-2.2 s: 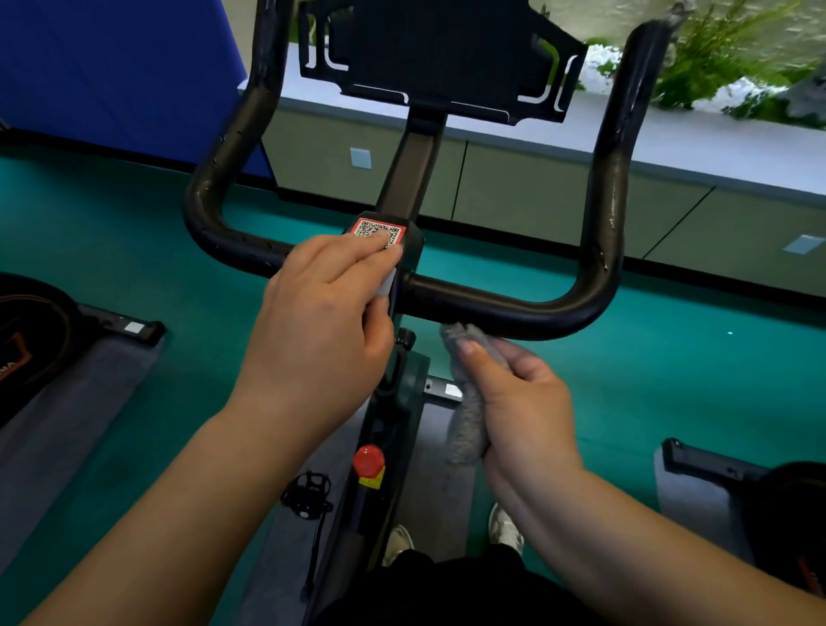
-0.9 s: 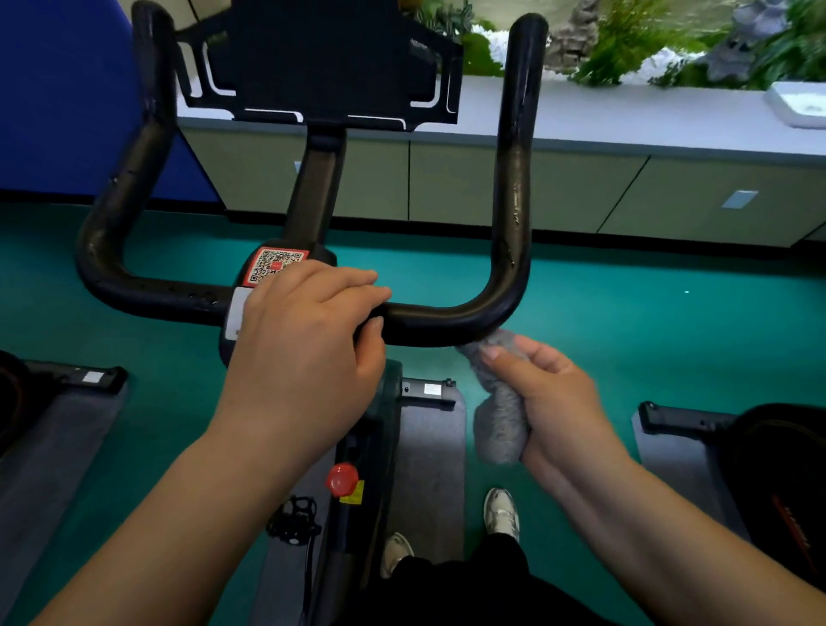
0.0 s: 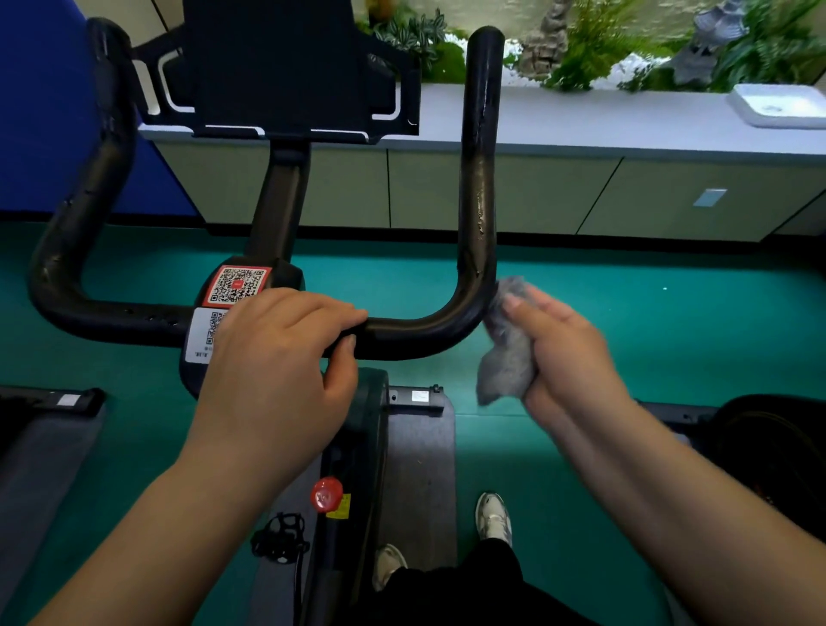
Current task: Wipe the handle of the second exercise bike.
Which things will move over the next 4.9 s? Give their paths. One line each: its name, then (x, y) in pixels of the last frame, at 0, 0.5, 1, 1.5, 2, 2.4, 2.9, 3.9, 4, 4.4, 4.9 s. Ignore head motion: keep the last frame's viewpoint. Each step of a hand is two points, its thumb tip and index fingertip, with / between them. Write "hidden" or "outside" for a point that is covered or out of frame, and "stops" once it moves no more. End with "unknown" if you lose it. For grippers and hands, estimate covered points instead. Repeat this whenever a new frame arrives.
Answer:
grey cleaning cloth: (507, 346) (511, 292) (459, 293) (428, 304) (486, 229) (490, 182) (495, 190) (500, 276) (491, 249) stops
left hand: (346, 337)/(360, 317) (345, 331)/(360, 317) (342, 332)/(360, 318) (339, 336)/(356, 318) (425, 309)/(420, 306) (484, 279)/(460, 278) (495, 252)/(471, 215) (492, 250)/(470, 234) stops
right hand: (501, 301)/(494, 283) (490, 281)/(492, 255) (439, 292)/(431, 278) (416, 298)/(403, 306) (476, 235)/(464, 213) (483, 185)/(473, 163) (487, 200)/(481, 174) (494, 235)/(501, 234) (495, 205)/(483, 212) (492, 199)/(475, 210) (496, 197)/(481, 208)

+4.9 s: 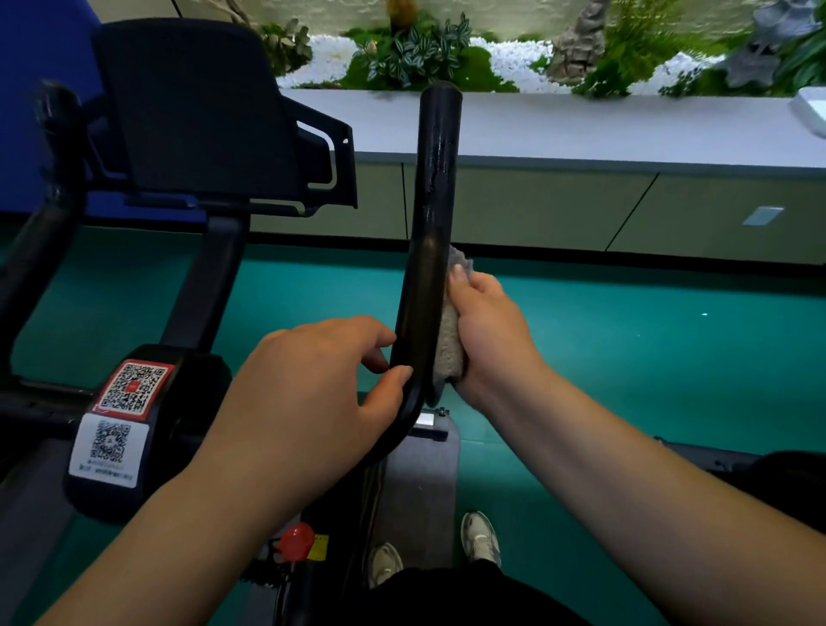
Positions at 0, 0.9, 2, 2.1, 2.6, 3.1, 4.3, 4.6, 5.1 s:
grey cleaning cloth: (448, 329) (372, 353) (374, 339) (376, 310) (400, 277) (440, 235) (438, 115) (433, 143) (464, 163)
left hand: (414, 364)/(403, 336) (311, 414)/(318, 396) (262, 382)/(265, 368) (263, 378)/(268, 364) (304, 251)/(285, 167) (325, 169)/(307, 79) (359, 158)/(339, 111) (356, 154)/(336, 106) (353, 148)/(336, 102)
right hand: (453, 270)/(438, 279) (373, 337)/(387, 337) (347, 349)/(363, 340) (351, 317)/(371, 308) (372, 280)/(379, 269) (423, 235)/(424, 218) (419, 110)/(418, 92) (423, 135)/(416, 113) (473, 117)/(488, 76)

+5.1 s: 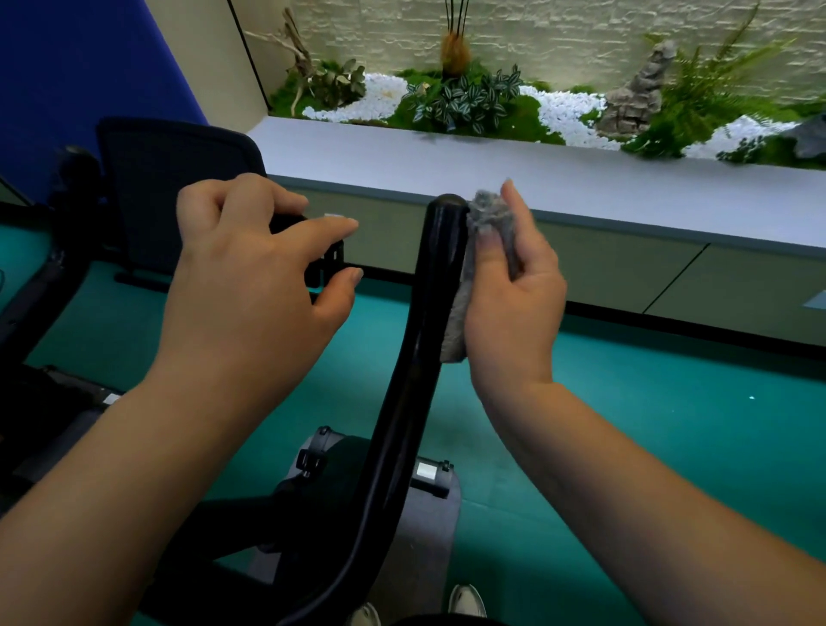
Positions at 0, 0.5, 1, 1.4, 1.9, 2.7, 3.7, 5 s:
grey cleaning cloth: (470, 274) (462, 281) (473, 296) (476, 213) (419, 189) (387, 297) (375, 354) (403, 304)
left hand: (342, 259)/(331, 207) (340, 261)/(334, 210) (340, 261)/(334, 214) (346, 266)/(339, 217) (347, 266)/(340, 219) (301, 285)/(302, 209) (300, 283)/(302, 201) (335, 340)/(324, 227)
right hand: (483, 230)/(506, 185) (479, 227)/(450, 225) (447, 210)/(418, 226) (421, 170)/(409, 193) (399, 167)/(393, 180) (375, 294)/(400, 295) (355, 348)/(377, 346) (405, 295)/(405, 270)

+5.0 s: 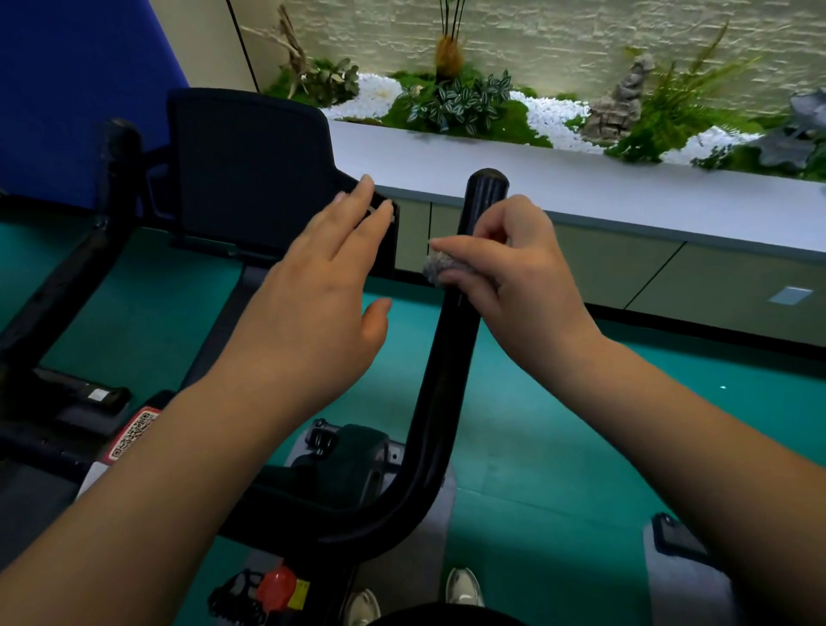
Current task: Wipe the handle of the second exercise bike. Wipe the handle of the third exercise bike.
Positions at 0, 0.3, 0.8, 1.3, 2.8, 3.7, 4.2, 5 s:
grey cleaning cloth: (445, 267) (447, 398) (609, 332) (712, 262) (450, 146) (245, 175) (162, 187) (7, 263)
left hand: (389, 296)/(385, 192) (374, 324)/(374, 235) (519, 304)/(511, 251) (634, 319)/(615, 275) (446, 209)/(417, 198) (272, 233)/(234, 235) (219, 232)/(182, 243) (95, 280)/(50, 302)
right hand: (450, 258)/(447, 237) (440, 399)/(429, 363) (587, 324)/(575, 295) (699, 261)/(686, 250) (447, 148)/(440, 151) (244, 177)/(240, 183) (163, 191)/(158, 197) (14, 265)/(7, 274)

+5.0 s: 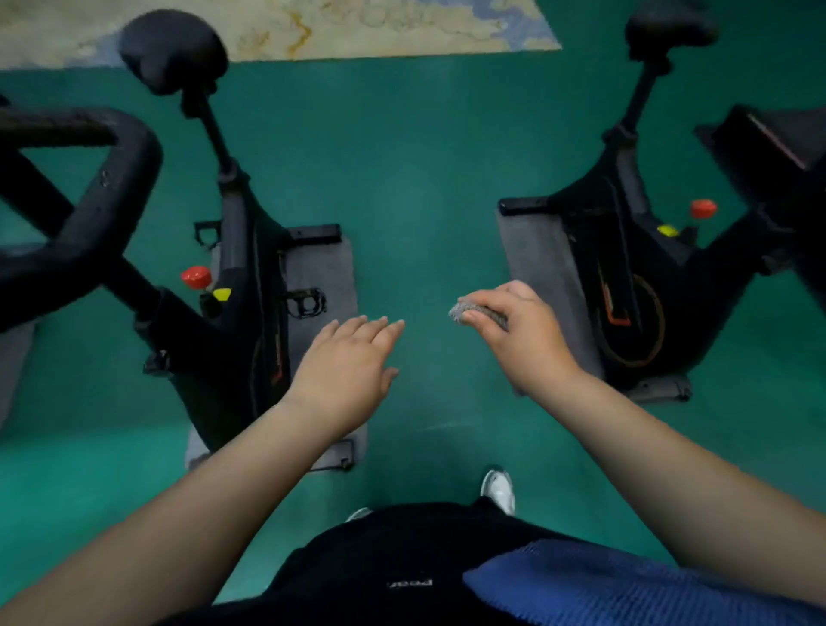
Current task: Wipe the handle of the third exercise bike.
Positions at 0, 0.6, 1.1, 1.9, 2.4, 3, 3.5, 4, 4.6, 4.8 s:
grey cleaning cloth: (478, 314) (389, 257) (288, 191) (79, 135) outside outside outside (3, 247) outside (38, 272)
left hand: (398, 360)/(400, 306) (353, 355)/(320, 314) (293, 301)/(254, 272) (193, 283)/(104, 301) outside outside outside outside outside (11, 409)/outside
right hand: (466, 314)/(460, 303) (376, 266)/(362, 263) (277, 198)/(256, 194) (34, 140)/outside outside outside outside outside outside (46, 277)/(34, 295)

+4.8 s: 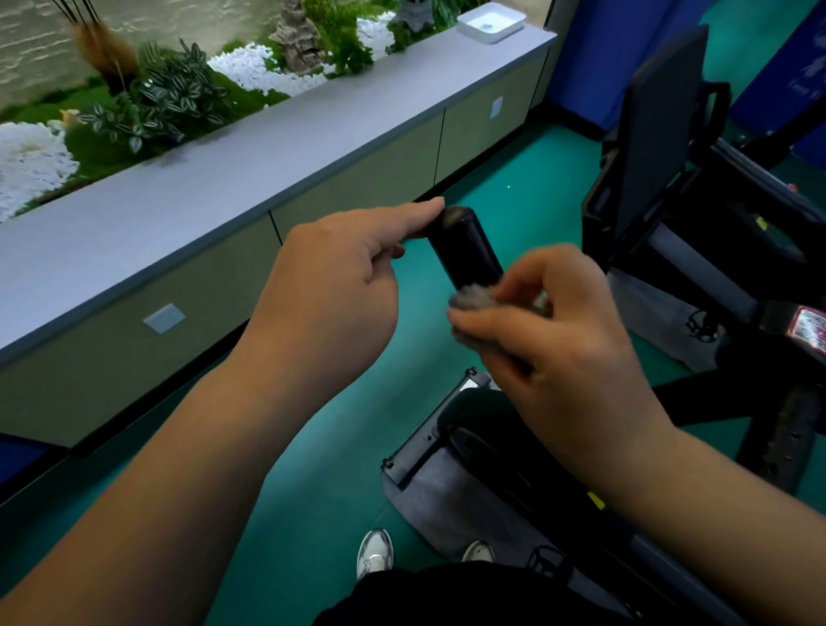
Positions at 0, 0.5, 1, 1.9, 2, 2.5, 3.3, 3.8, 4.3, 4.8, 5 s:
grey cleaning cloth: (483, 310) (485, 304) (511, 298) (604, 405) (572, 382) (586, 370) (603, 393) (575, 357) (549, 341) (539, 333) (573, 359)
left hand: (372, 251)/(439, 194) (360, 254)/(429, 206) (343, 249)/(403, 213) (479, 332)/(492, 290) (480, 323)/(496, 289) (504, 394)/(509, 344) (482, 373)/(497, 326) (484, 363)/(503, 322) (483, 360)/(506, 323) (482, 355)/(507, 322) (481, 351)/(507, 323)
right hand: (470, 310)/(469, 301) (469, 303)/(466, 289) (497, 240)/(473, 236) (575, 405)/(577, 362) (550, 380)/(554, 347) (560, 382)/(552, 358) (548, 335)/(528, 333) (525, 311)/(504, 318) (502, 291)/(484, 299) (497, 284)/(463, 292) (522, 315)/(498, 315)

